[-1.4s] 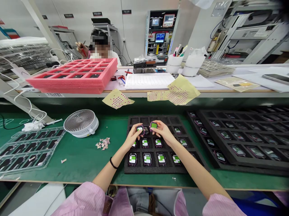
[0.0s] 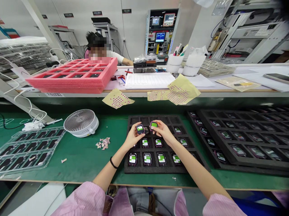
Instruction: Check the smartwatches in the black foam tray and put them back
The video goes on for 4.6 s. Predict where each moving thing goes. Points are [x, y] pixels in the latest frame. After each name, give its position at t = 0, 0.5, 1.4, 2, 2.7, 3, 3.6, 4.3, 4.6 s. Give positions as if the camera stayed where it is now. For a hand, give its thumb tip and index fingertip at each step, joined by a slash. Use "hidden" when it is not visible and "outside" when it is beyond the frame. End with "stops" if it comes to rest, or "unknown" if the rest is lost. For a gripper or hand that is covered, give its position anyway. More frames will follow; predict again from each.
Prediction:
purple smartwatch: [140, 128] [140, 129] [142, 134] [143, 137] [143, 138] [141, 135] stops
purple smartwatch: [154, 125] [154, 125] [146, 133] [147, 136] [147, 136] [145, 134] stops
orange stick tool: hidden hidden [152, 128] [151, 133] [151, 134] [161, 124] [165, 125] [163, 128] [162, 128]
left hand: [145, 135]/[141, 123] [145, 135]/[141, 124] [142, 138]/[146, 129] [147, 141]/[149, 130] [147, 141]/[150, 131] [146, 139]/[147, 128] [146, 138]/[145, 127] stops
right hand: [152, 127]/[153, 122] [152, 127]/[153, 122] [144, 135]/[143, 128] [147, 138]/[142, 132] [145, 139]/[142, 132] [158, 120]/[152, 122] [161, 121]/[156, 130] [158, 125]/[153, 132] [157, 125]/[152, 133]

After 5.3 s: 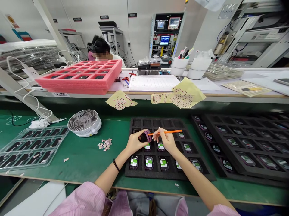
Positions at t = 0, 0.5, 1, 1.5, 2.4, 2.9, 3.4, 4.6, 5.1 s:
purple smartwatch: [144, 137] [143, 136] [144, 134] [143, 130] [160, 133] [160, 133] [160, 133] hidden hidden
purple smartwatch: [148, 136] [147, 135] [149, 133] [151, 132] [170, 133] [170, 133] [170, 133] hidden hidden
purple smartwatch: hidden hidden hidden hidden hidden [136, 143] [137, 144] [145, 132] [144, 131]
purple smartwatch: [181, 134] [181, 134] [181, 134] [181, 134] [181, 134] [181, 133] [180, 132] [155, 129] [152, 130]
orange stick tool: [166, 133] [162, 133] [160, 135] [161, 134] [188, 132] [187, 132] hidden [163, 126] [160, 128]
left hand: [146, 142]/[147, 130] [147, 140]/[148, 131] [150, 139]/[148, 128] [147, 136]/[143, 126] [150, 135]/[151, 132] [136, 141]/[135, 142] [139, 146]/[140, 139] [145, 130]/[145, 128] [145, 130]/[144, 128]
right hand: [159, 129]/[154, 137] [154, 132]/[156, 136] [149, 136]/[158, 137] [151, 132]/[159, 136] [177, 128]/[183, 135] [182, 129]/[180, 130] [180, 128]/[177, 130] [156, 126]/[154, 125] [153, 130]/[152, 127]

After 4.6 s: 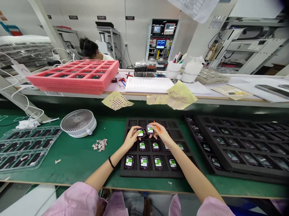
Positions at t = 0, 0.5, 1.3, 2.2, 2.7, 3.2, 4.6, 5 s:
right hand: [151, 126]/[149, 126] [148, 130]/[147, 127] [149, 130]/[147, 127] [151, 128]/[149, 127] [149, 130]/[148, 126] [148, 132]/[148, 125] [150, 128]/[150, 128] [150, 128]/[151, 128]

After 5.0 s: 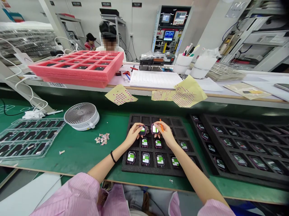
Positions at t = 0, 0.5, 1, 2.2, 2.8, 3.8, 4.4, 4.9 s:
left hand: [144, 127]/[143, 125] [143, 127]/[143, 126] [146, 132]/[144, 121] [146, 131]/[143, 124] [143, 126]/[143, 127] [145, 130]/[142, 118] [143, 128]/[139, 118] [141, 126]/[139, 119]
right hand: [154, 125]/[154, 125] [153, 127]/[153, 124] [150, 131]/[153, 123] [151, 129]/[152, 122] [155, 124]/[154, 125] [152, 128]/[154, 123] [154, 126]/[155, 123] [154, 126]/[155, 123]

